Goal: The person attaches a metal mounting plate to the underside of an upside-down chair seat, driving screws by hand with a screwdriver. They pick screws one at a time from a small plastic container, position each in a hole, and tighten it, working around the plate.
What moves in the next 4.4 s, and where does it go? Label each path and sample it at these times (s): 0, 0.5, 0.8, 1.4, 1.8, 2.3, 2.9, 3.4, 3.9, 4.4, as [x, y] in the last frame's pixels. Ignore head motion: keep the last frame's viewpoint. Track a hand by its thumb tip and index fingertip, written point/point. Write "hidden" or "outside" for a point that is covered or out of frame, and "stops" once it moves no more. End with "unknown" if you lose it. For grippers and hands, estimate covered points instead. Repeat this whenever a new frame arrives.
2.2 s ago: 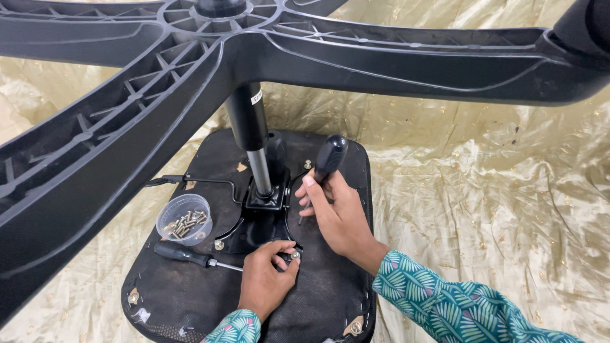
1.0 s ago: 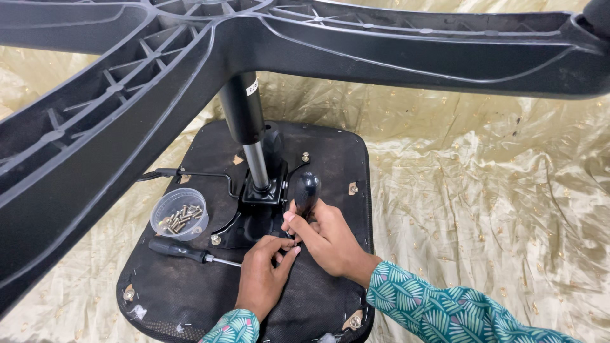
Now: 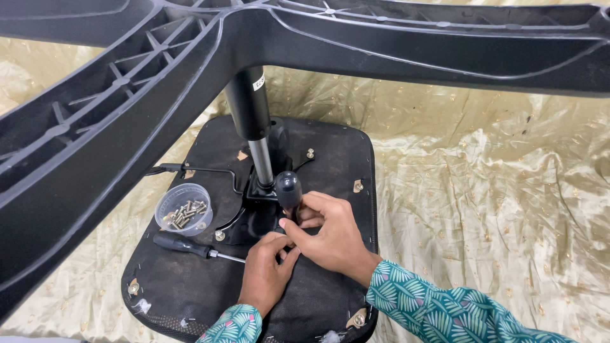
black-handled screwdriver: [290, 203] [300, 212] [319, 186] [315, 223] [317, 226] [332, 194] [309, 195] [305, 200] [296, 210] [322, 215]
right hand: [285, 223]/[285, 209] [279, 227]/[297, 217] [304, 189]/[306, 197] [300, 237]/[312, 236] [301, 237]/[313, 240] [318, 186]/[317, 202] [294, 204]/[297, 204] [296, 216]/[291, 202] [275, 227]/[298, 219] [307, 231]/[318, 231]

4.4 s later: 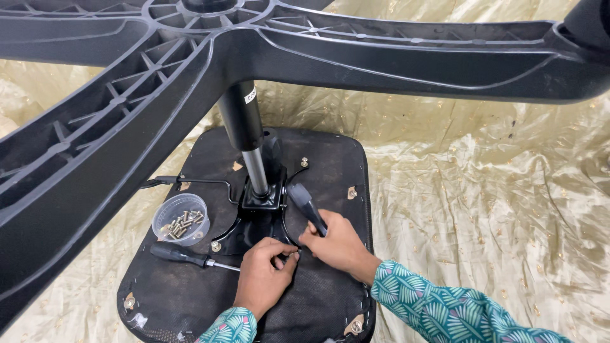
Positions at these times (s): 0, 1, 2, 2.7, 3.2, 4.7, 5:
black-handled screwdriver: [316, 221] [313, 223] [311, 220] [311, 221] [311, 222] [296, 214] [300, 207]
right hand: [302, 237]/[313, 237] [301, 257]/[315, 239] [299, 254]/[312, 236] [299, 253]/[313, 238] [299, 254]/[313, 239] [283, 225]/[284, 226] [287, 217]/[287, 216]

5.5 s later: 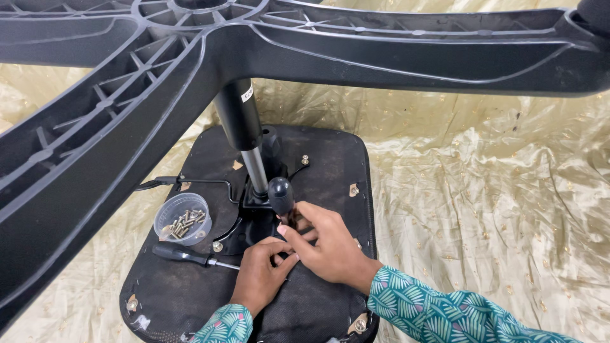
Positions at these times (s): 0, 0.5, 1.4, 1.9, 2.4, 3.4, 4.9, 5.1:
black-handled screwdriver: [283, 208] [309, 191] [315, 220] [317, 219] [323, 206] [302, 208] [318, 198] [319, 222]
right hand: [282, 229]/[283, 221] [301, 201]/[305, 205] [301, 253]/[319, 234] [303, 252]/[318, 237] [316, 205]/[309, 213] [290, 228]/[292, 216] [313, 207]/[315, 213] [307, 244]/[319, 244]

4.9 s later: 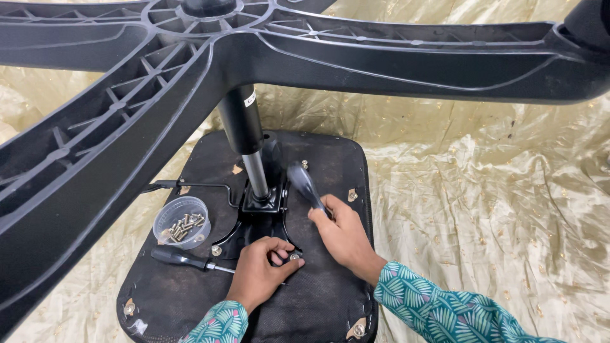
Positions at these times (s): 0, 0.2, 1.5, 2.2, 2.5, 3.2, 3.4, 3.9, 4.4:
black-handled screwdriver: [317, 202] [319, 226] [301, 211] [288, 214] [283, 218] [343, 191] [364, 196] [378, 205] [363, 208]
left hand: [301, 264]/[292, 253] [300, 263]/[291, 258] [298, 261]/[293, 254] [298, 260]/[291, 256] [297, 262]/[291, 257] [305, 264]/[296, 253] [328, 259]/[324, 245] [355, 252]/[351, 245] [355, 253]/[351, 246]
right hand: [313, 211]/[314, 217] [307, 247]/[318, 247] [291, 228]/[292, 216] [283, 235]/[280, 221] [277, 238]/[291, 231] [332, 201]/[333, 196] [352, 205]/[352, 197] [364, 217]/[364, 209] [352, 223]/[353, 214]

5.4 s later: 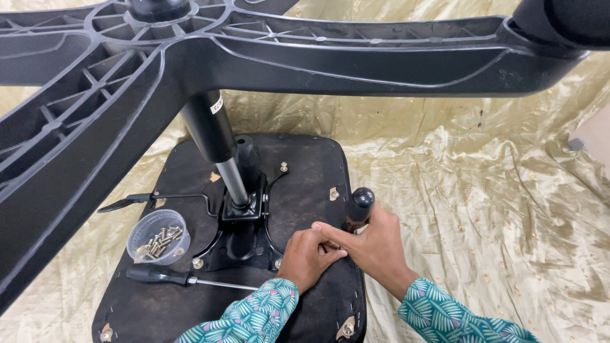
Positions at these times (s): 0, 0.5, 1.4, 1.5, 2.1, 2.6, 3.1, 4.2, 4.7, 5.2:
black-handled screwdriver: [357, 214] [348, 212] [345, 222] [346, 222] [347, 223] [346, 225] [346, 225] [348, 205] [335, 212] [347, 201]
right hand: [319, 226]/[347, 222] [336, 226]/[332, 219] [334, 242]/[347, 246] [333, 243]/[349, 247] [343, 243]/[346, 246] [340, 244]/[343, 245] [335, 241]/[346, 247] [333, 217]/[334, 211] [328, 230]/[334, 228] [329, 213]/[352, 217]

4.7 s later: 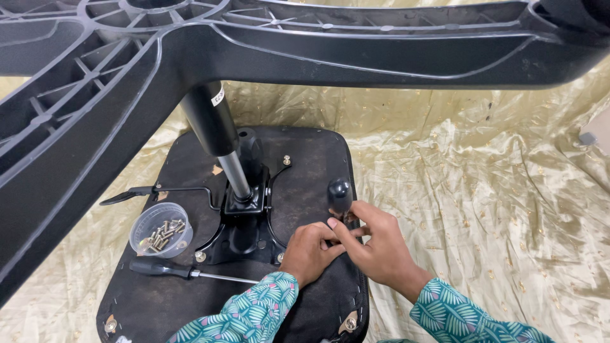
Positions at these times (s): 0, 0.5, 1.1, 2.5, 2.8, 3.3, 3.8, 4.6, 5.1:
black-handled screwdriver: [340, 205] [353, 193] [347, 219] [344, 202] [333, 205] [347, 203] [348, 206] [362, 184] [347, 220]
right hand: [333, 222]/[339, 221] [334, 206]/[358, 210] [339, 237]/[352, 240] [327, 216]/[329, 203] [331, 225]/[330, 214] [330, 220]/[345, 210] [337, 223]/[350, 217] [353, 194]/[354, 190] [350, 239]/[350, 235]

